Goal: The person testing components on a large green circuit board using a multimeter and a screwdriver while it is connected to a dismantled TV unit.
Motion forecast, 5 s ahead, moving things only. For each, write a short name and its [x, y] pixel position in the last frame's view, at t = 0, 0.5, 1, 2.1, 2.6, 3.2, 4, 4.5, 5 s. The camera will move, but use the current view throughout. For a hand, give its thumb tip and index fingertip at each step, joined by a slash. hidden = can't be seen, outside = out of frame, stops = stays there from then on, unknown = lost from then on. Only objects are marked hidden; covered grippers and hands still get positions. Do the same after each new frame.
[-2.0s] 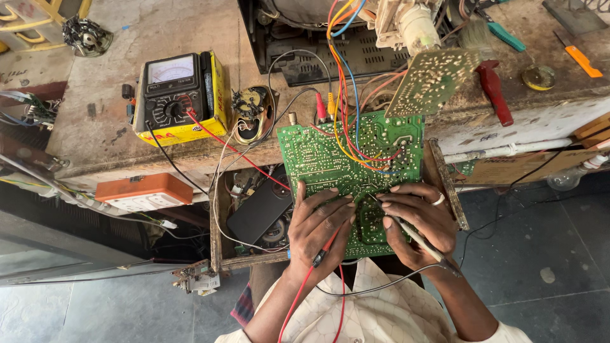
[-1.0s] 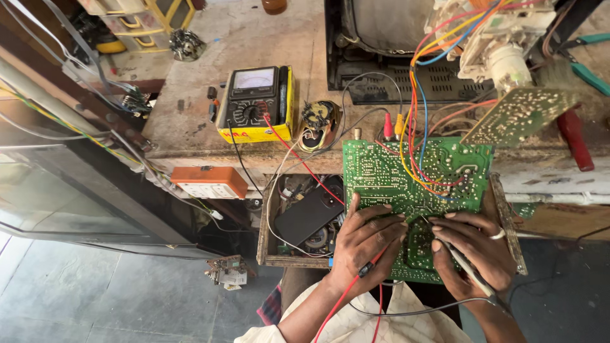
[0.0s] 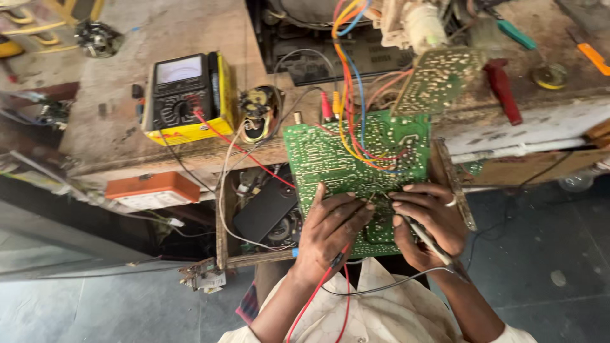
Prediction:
red multimeter probe: [346, 248] [348, 248] [352, 245] [355, 247] [349, 254] [330, 244] [332, 243] [337, 242] [337, 243]
grey multimeter probe with black lead: [427, 241] [425, 241] [424, 239] [427, 243] [428, 242] [420, 239] [410, 237] stops
left hand: [357, 225]/[370, 209] [360, 226]/[369, 203] [358, 231]/[372, 207] [364, 235]/[378, 209] [363, 230]/[373, 213] [349, 215]/[351, 207] [351, 218]/[354, 211] [355, 221]/[355, 210] [355, 221]/[356, 210]
right hand: [396, 210]/[396, 203] [392, 210]/[392, 202] [394, 215]/[394, 202] [392, 215]/[394, 206] [394, 211]/[394, 204] [385, 211]/[387, 202] [379, 215]/[379, 200] stops

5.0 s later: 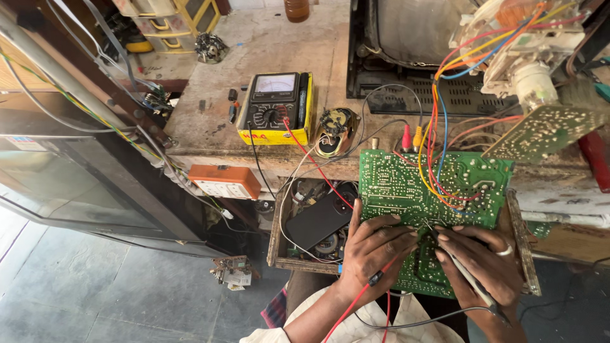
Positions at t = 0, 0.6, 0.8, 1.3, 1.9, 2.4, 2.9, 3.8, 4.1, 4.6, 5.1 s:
red multimeter probe: [388, 265] [383, 261] [383, 261] [386, 260] [383, 258] [255, 299] [251, 120] [266, 118] [265, 113] [265, 121] [257, 133]
grey multimeter probe with black lead: [470, 278] [471, 281] [472, 281] [474, 281] [478, 282] [512, 271] [494, 294] [482, 272] [482, 269] [479, 276] [463, 302]
left hand: [410, 248]/[414, 237] [410, 244]/[411, 232] [410, 243]/[411, 230] [410, 243]/[413, 231] [404, 243]/[410, 236] [271, 233]/[299, 210] [255, 114]/[272, 108] [268, 113]/[274, 113] [265, 107]/[277, 107] [261, 113]/[276, 109] [266, 117]/[282, 116]
right hand: [437, 250]/[442, 233] [437, 248]/[439, 237] [436, 249]/[438, 238] [438, 248]/[440, 237] [446, 247]/[450, 237] [493, 252]/[503, 238] [482, 255]/[483, 247] [468, 250]/[465, 238] [467, 248]/[464, 236] [470, 262]/[467, 246] [455, 300]/[462, 283]

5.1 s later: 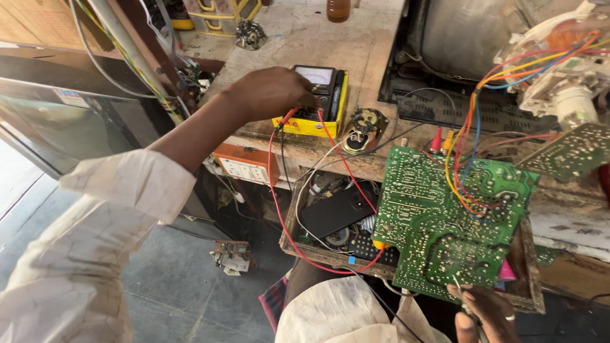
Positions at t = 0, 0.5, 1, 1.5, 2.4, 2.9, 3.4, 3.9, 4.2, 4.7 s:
red multimeter probe: [289, 116] [386, 291] [416, 293] [444, 299] [533, 330] [547, 320] [539, 318] [538, 328] [527, 316] [532, 324]
grey multimeter probe with black lead: [471, 313] outside outside outside [351, 297] hidden hidden hidden hidden [407, 282]
left hand: [301, 102]/[316, 104] [395, 283]/[422, 260] [398, 309]/[414, 259] [398, 319]/[406, 312] [396, 296]/[396, 282] [368, 333]/[374, 324] outside outside/[470, 341] outside/[492, 337] [450, 324]/[465, 259]
right hand: [462, 310]/[473, 295] [435, 313]/[454, 307] [401, 328]/[402, 310] [418, 333]/[423, 315] [524, 314]/[533, 293] outside/[567, 302] [545, 340]/[549, 302] outside/[547, 313] [540, 341]/[537, 297] [517, 301]/[525, 282]

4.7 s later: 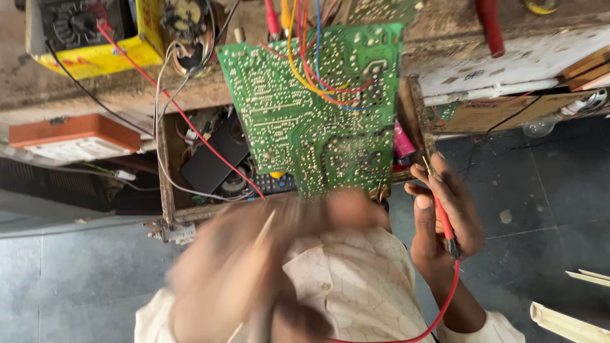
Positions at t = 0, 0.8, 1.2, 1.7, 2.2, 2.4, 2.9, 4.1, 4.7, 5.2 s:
red multimeter probe: [442, 213] [411, 192] [412, 192] [410, 186] [413, 190] [414, 191] [419, 195] [412, 186] stops
grey multimeter probe with black lead: [250, 291] [319, 213] [324, 215] [333, 214] [334, 213] [335, 214] [342, 218] [289, 204] [327, 212] [327, 210]
left hand: [325, 319]/[329, 215] [344, 188]/[342, 172] [348, 180]/[350, 166] [354, 181]/[360, 165] [357, 184]/[363, 166] [357, 185]/[364, 166] [357, 196]/[368, 179] [325, 175]/[323, 161] [352, 189]/[356, 170] [354, 183]/[357, 165]
right hand: [426, 196]/[430, 173] [390, 175]/[399, 159] [384, 172]/[391, 159] [388, 171]/[394, 157] [388, 173]/[393, 158] [388, 172]/[393, 158] [393, 177]/[399, 165] [387, 170]/[391, 157] stops

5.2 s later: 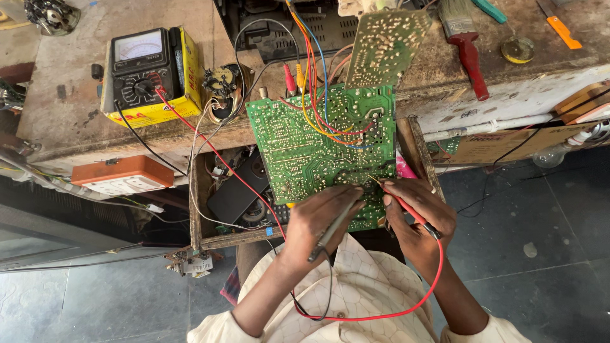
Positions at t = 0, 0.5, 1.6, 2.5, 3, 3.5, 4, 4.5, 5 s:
grey multimeter probe with black lead: [332, 230] [306, 228] [341, 233] [345, 229] [337, 231] [335, 230] [337, 229] [339, 230] [321, 233]
left hand: [356, 205]/[357, 190] [336, 201]/[333, 188] [356, 211]/[363, 198] [362, 212]/[365, 195] [357, 208]/[363, 192] [356, 209]/[360, 188] [355, 210]/[363, 191] [359, 211]/[363, 195] [344, 210]/[346, 193]

